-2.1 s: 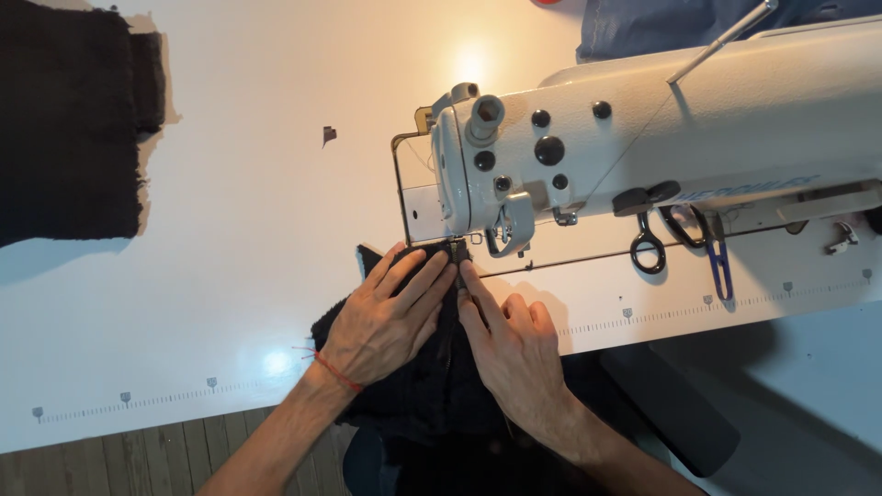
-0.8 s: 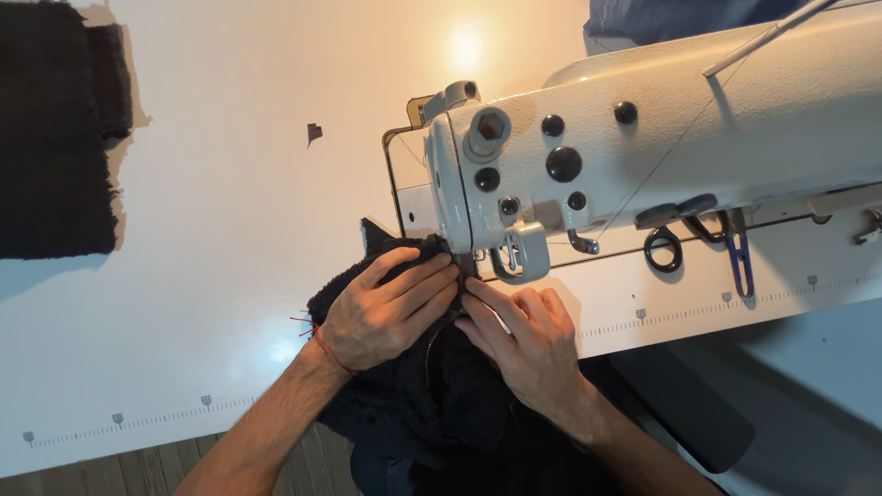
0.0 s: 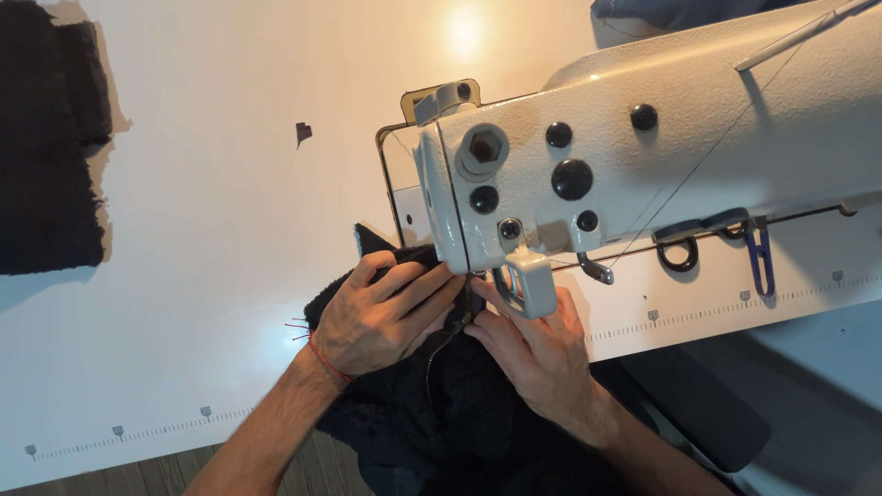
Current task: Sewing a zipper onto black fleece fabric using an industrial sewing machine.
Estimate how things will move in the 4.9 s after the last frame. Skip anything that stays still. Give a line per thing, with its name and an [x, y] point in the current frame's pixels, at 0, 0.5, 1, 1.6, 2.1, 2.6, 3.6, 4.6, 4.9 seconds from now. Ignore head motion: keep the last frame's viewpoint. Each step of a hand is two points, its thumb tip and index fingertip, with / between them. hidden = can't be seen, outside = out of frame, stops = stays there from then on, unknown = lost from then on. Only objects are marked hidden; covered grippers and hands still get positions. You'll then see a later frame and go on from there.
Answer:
black fleece fabric piece: [413, 364] [415, 361] [408, 339] [405, 340] [402, 340] [406, 333] [405, 342] stops
dark zipper with brass teeth: [455, 331] [457, 330] [451, 299] [451, 300] [450, 302] [456, 293] [455, 295] [482, 300] [492, 315]
left hand: [448, 312]/[455, 283] [449, 312]/[454, 288] [435, 281]/[444, 250] [438, 274]/[444, 246] [440, 272]/[443, 242] [442, 270]/[443, 241] [449, 272]/[443, 238] [501, 419]/[482, 344] [496, 424]/[478, 367]
right hand: [471, 333]/[484, 314] [474, 333]/[487, 316] [470, 298]/[477, 284] [469, 296]/[483, 281] [469, 293]/[480, 277] [473, 290]/[483, 273] [470, 286]/[479, 271] [526, 349]/[516, 306] [541, 363]/[539, 341]

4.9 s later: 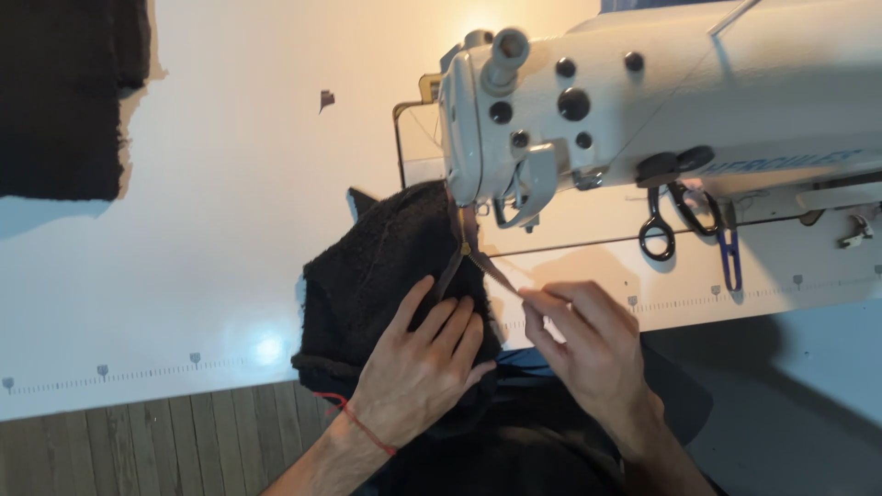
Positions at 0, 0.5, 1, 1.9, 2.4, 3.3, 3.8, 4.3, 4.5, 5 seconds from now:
black fleece fabric piece: [397, 296] [401, 315] [399, 315] [401, 311] [400, 299] [393, 294] [394, 304] [392, 315] [393, 323] [392, 316]
dark zipper with brass teeth: [485, 267] [478, 279] [470, 282] [464, 267] [471, 276] [473, 295] [467, 294] [470, 307] stops
left hand: [486, 374]/[471, 319] [459, 291]/[460, 243] [450, 293]/[453, 240] [422, 285]/[438, 255] [434, 303]/[424, 262] [467, 305]/[460, 268] [446, 270]/[452, 241] [442, 281]/[452, 249] [447, 284]/[456, 251] [451, 289]/[452, 250]
right hand: [529, 314]/[528, 289] [502, 356]/[495, 319] [487, 297]/[471, 260] [475, 304]/[457, 289] [483, 295]/[466, 274] [478, 299]/[468, 277] [471, 297]/[461, 276] [477, 305]/[464, 284] [476, 310]/[464, 286] [479, 314]/[465, 284]

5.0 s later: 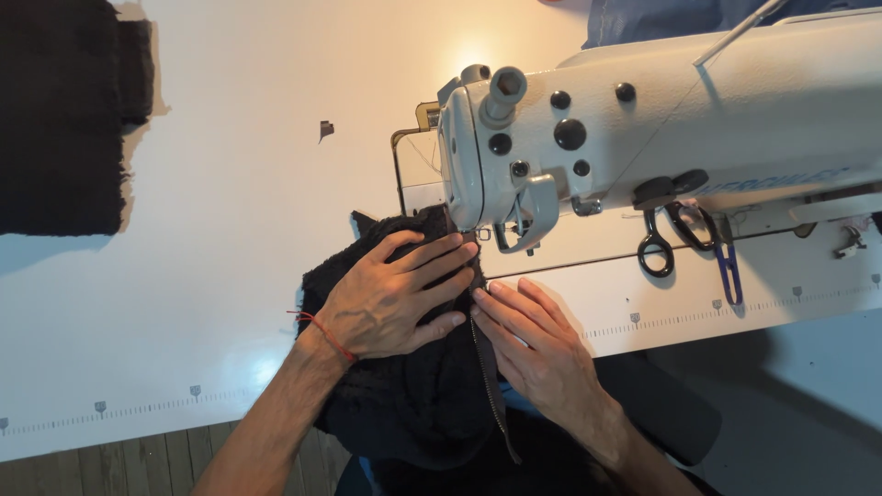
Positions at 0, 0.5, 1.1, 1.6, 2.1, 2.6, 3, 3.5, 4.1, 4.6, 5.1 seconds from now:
black fleece fabric piece: [402, 344] [401, 328] [401, 328] [399, 326] [405, 327] [405, 325] [404, 327] [402, 334] [401, 332] [403, 326] [403, 323]
dark zipper with brass teeth: [481, 338] [477, 328] [478, 327] [479, 312] [483, 312] [483, 311] [482, 314] [480, 318] [478, 323] [477, 309] [481, 304]
sewing machine reverse lever: [834, 208] [834, 208] [834, 208] [834, 208] [835, 215] [811, 217] [795, 216] [833, 216] stops
left hand: [463, 317]/[464, 278] [461, 309]/[462, 270] [462, 305]/[463, 268] [461, 310]/[461, 269] [465, 309]/[463, 271] [463, 310]/[465, 270] [463, 310]/[461, 271] [461, 315]/[460, 276] [459, 314]/[459, 267] [459, 296]/[458, 255] [456, 286]/[463, 246]
right hand: [489, 342]/[476, 312] [487, 334]/[475, 301] [491, 340]/[475, 304] [592, 296]/[596, 278] [751, 249]/[819, 222] [753, 237]/[764, 218] [744, 242]/[761, 218] [737, 259]/[807, 224] [480, 350]/[477, 300] [480, 334]/[477, 288] [488, 322]/[477, 281]

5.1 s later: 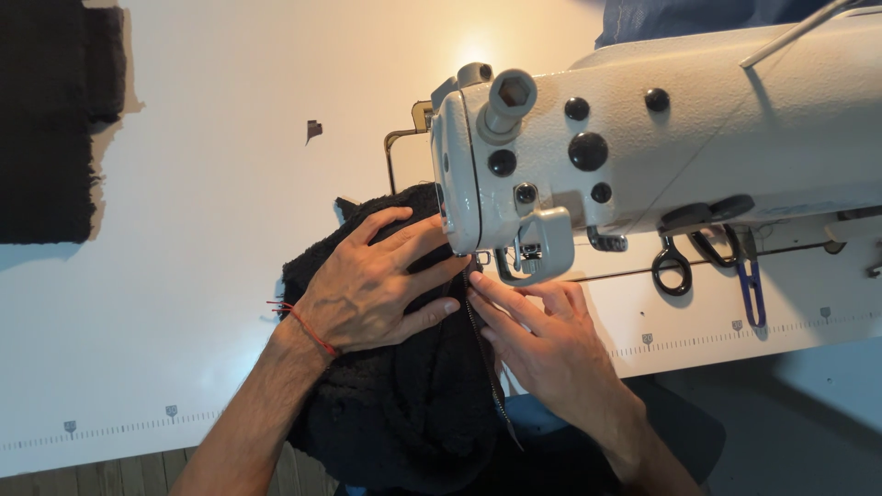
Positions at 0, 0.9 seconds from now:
dark zipper with brass teeth: [480, 324] [496, 298]
left hand: [453, 306]/[461, 261] [343, 440]/[310, 403]
right hand: [487, 342]/[476, 298] [492, 367]/[491, 336]

